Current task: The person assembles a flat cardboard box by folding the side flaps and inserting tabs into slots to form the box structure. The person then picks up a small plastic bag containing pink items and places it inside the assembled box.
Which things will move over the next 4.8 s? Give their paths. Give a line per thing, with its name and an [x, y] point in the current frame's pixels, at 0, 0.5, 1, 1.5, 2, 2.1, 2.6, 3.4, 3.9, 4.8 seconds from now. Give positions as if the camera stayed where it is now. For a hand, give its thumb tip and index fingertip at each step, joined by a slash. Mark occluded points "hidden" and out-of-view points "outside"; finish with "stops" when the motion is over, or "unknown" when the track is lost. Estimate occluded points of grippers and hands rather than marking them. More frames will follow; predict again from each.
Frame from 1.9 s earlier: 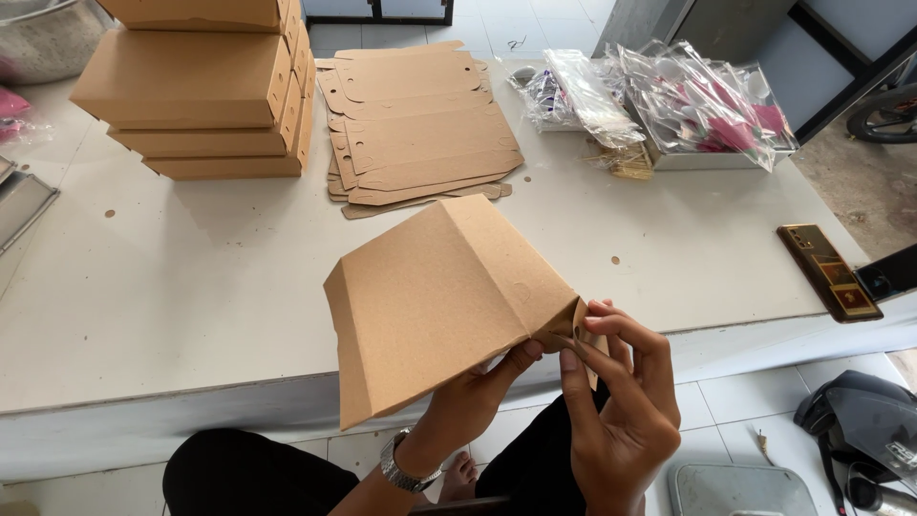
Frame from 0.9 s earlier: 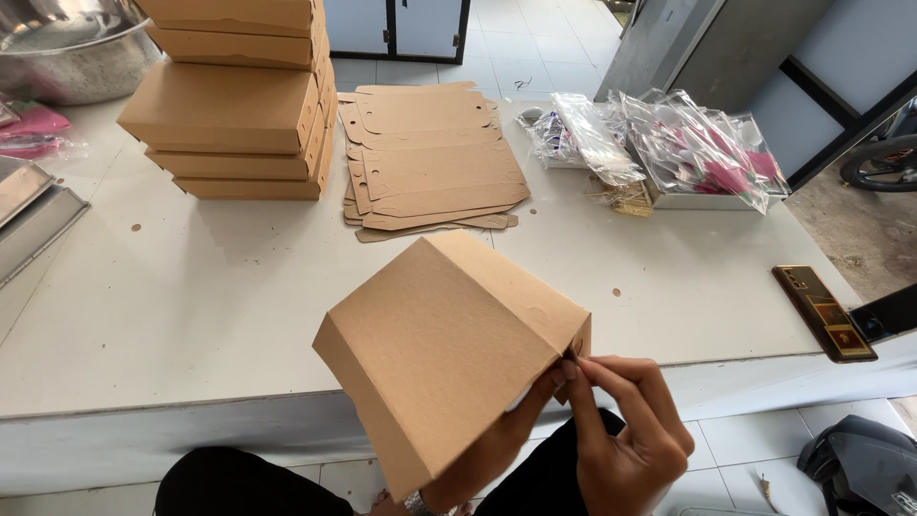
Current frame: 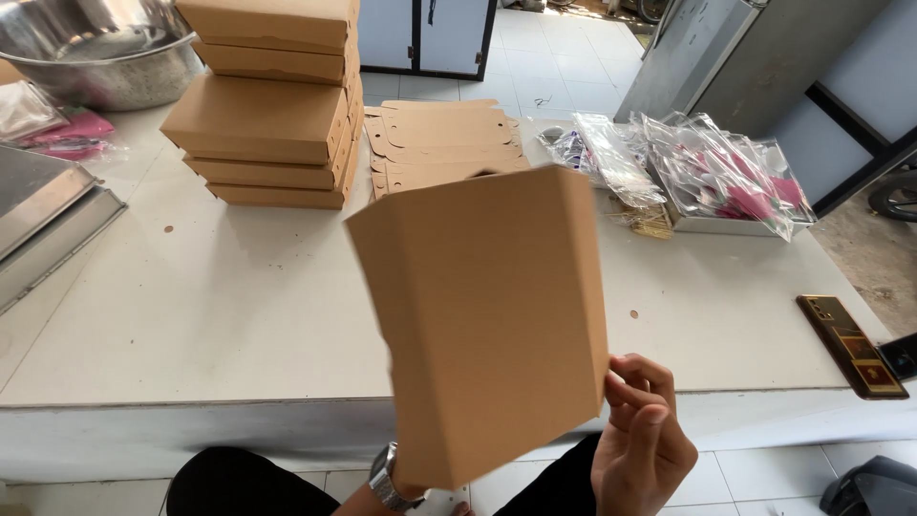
brown cardboard folding box: [484, 318] [551, 423] [540, 373] [596, 352] [576, 221] [546, 227] [514, 239] [521, 240] [508, 227] [506, 282]
left hand: [554, 472]/[565, 444] [474, 420]/[507, 418] [536, 432]/[567, 362] [594, 486]/[648, 437] [602, 387]/[642, 395] [528, 347]/[577, 351] [531, 333]/[549, 332] [532, 340]/[541, 342] [540, 320]/[544, 313] [557, 336]/[558, 331]
right hand: [659, 403]/[606, 383] [649, 455]/[633, 366] [592, 469]/[592, 410] [747, 446]/[715, 385] [612, 418]/[669, 363] [584, 400]/[644, 343] [553, 355]/[557, 353] [576, 357]/[574, 347] [566, 356]/[574, 347] [581, 355]/[588, 341]

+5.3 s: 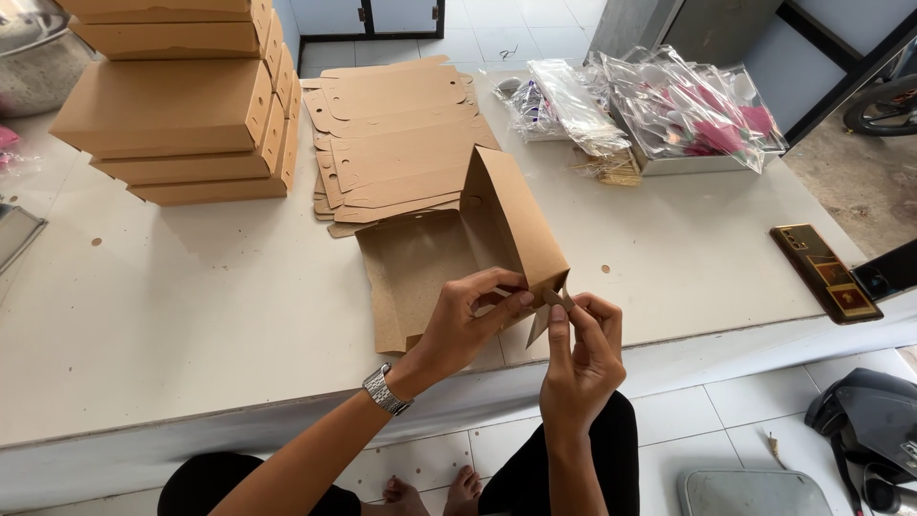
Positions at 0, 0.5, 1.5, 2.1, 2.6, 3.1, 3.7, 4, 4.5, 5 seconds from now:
brown cardboard folding box: [466, 251] [460, 252] [455, 252] [446, 248] stops
left hand: [529, 298]/[533, 293] [523, 298]/[529, 293] [529, 297]/[535, 285] [520, 287]/[526, 277] [526, 292]/[522, 279] [529, 288]/[527, 283] [538, 296]/[532, 287] [530, 288]/[531, 274] [522, 289]/[522, 279] [531, 289]/[531, 270]
right hand: [559, 312]/[556, 301] [551, 312]/[545, 304] [543, 305]/[539, 302] [536, 293]/[533, 292] [542, 289]/[539, 284] [550, 293]/[548, 293] [551, 292]/[549, 292] [548, 290]/[549, 290] [534, 289]/[537, 283] [537, 284]/[540, 280]

